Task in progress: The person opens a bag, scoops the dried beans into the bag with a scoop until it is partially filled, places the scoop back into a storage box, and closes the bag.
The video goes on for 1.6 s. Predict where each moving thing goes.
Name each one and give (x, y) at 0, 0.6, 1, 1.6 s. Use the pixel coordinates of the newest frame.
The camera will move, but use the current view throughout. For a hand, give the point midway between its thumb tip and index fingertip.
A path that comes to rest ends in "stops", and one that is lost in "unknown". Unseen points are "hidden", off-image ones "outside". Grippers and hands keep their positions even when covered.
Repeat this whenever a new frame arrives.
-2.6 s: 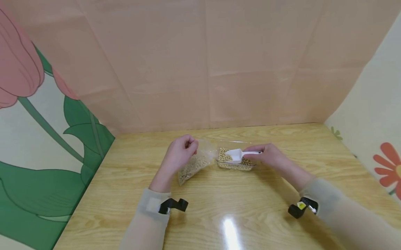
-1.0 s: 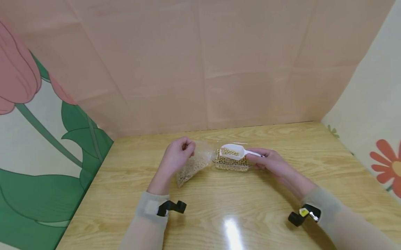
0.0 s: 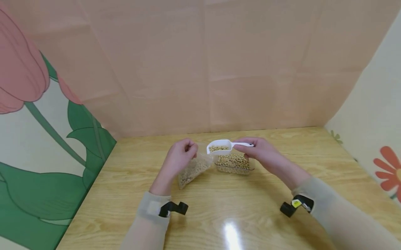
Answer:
white plastic scoop: (225, 147) (218, 150) (215, 150) hidden
right hand: (241, 146) (232, 149) (227, 148) unknown

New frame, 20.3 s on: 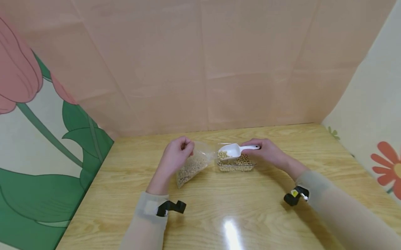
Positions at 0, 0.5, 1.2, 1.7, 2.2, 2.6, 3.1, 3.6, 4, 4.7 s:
white plastic scoop: (234, 151) (239, 148) (234, 145) (221, 146) (216, 147) (215, 146) (223, 141) (238, 145) (244, 150) (241, 156)
right hand: (250, 149) (254, 147) (250, 143) (237, 145) (230, 145) (229, 144) (237, 140) (253, 144) (258, 150) (255, 153)

